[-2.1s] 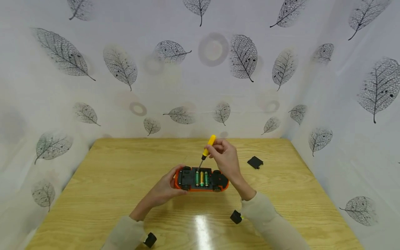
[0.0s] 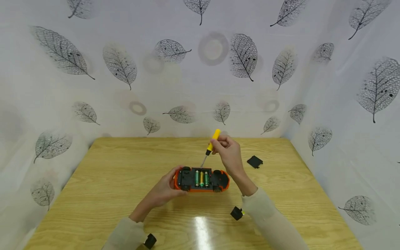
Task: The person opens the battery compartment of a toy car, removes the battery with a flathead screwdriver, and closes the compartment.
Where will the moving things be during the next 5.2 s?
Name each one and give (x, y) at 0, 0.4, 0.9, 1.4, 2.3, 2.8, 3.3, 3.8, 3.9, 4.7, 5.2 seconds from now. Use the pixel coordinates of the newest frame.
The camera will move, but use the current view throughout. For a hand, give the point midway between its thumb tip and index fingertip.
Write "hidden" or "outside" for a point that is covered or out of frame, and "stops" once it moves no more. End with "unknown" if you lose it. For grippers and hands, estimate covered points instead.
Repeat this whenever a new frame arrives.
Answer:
orange toy car: (201, 179) (200, 177) (200, 175) (199, 175) (196, 173) (196, 173) (196, 172) (196, 174) (196, 174) (198, 177) (199, 179)
yellow-handled screwdriver: (210, 147) (215, 153) (214, 158) (213, 161) (212, 171) (214, 177) (213, 182) (218, 176) (220, 171) (218, 160) (216, 160)
green AA battery: (197, 178) (196, 175) (196, 173) (195, 174) (191, 172) (191, 172) (191, 171) (192, 173) (192, 174) (193, 176) (194, 179)
gold and green AA battery: (202, 179) (201, 176) (200, 174) (200, 174) (196, 172) (196, 172) (196, 171) (196, 173) (197, 174) (198, 176) (199, 179)
left hand: (187, 180) (186, 177) (186, 176) (186, 176) (181, 174) (181, 174) (180, 173) (181, 175) (181, 175) (183, 177) (184, 179)
right hand: (212, 140) (216, 149) (213, 157) (212, 160) (213, 172) (214, 179) (214, 184) (219, 176) (222, 172) (221, 160) (218, 159)

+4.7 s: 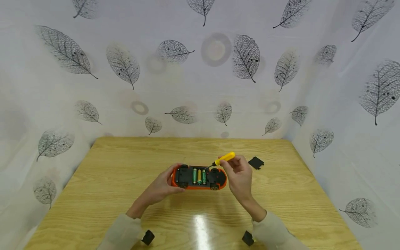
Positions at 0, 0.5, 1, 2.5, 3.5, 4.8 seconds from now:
yellow-handled screwdriver: (220, 160) (218, 161) (216, 155) (230, 145) (240, 150) (232, 159)
right hand: (223, 160) (220, 159) (217, 153) (233, 137) (241, 143) (233, 153)

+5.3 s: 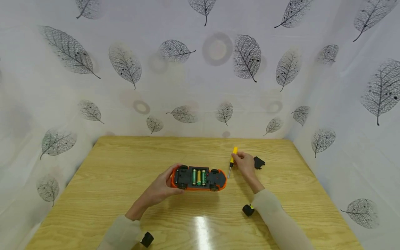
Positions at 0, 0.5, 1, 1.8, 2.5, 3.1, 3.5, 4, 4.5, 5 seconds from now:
right hand: (232, 155) (232, 155) (229, 156) (228, 158) (232, 153) (224, 151) (211, 158) (202, 166) (197, 172) (195, 175)

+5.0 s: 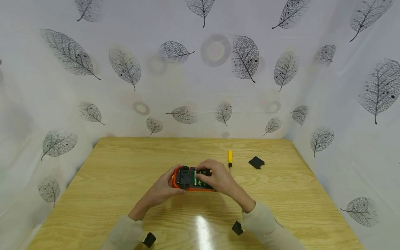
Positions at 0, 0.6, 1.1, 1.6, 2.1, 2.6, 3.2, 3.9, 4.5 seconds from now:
green AA battery: (195, 178) (196, 178) (196, 178) (196, 178) (204, 167) (220, 159) (236, 162) (247, 166) (246, 171)
right hand: (195, 174) (196, 173) (195, 174) (195, 176) (204, 163) (220, 156) (236, 158) (246, 162) (247, 166)

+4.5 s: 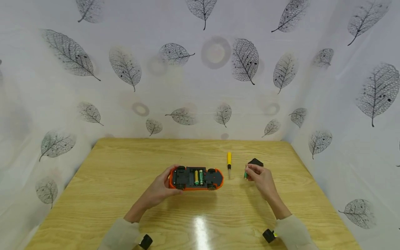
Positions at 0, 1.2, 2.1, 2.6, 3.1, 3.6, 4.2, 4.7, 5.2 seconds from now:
green AA battery: (246, 172) (240, 180) stops
right hand: (246, 168) (238, 175) (237, 177) (238, 176) (237, 176) (237, 176) (239, 172) (230, 167) (216, 171)

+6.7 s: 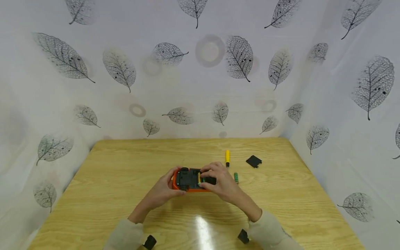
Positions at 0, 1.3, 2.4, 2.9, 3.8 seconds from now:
gold and green AA battery: (199, 178) (200, 181) (200, 174) (221, 159) (243, 161)
right hand: (199, 183) (196, 185) (198, 173) (223, 155) (244, 158)

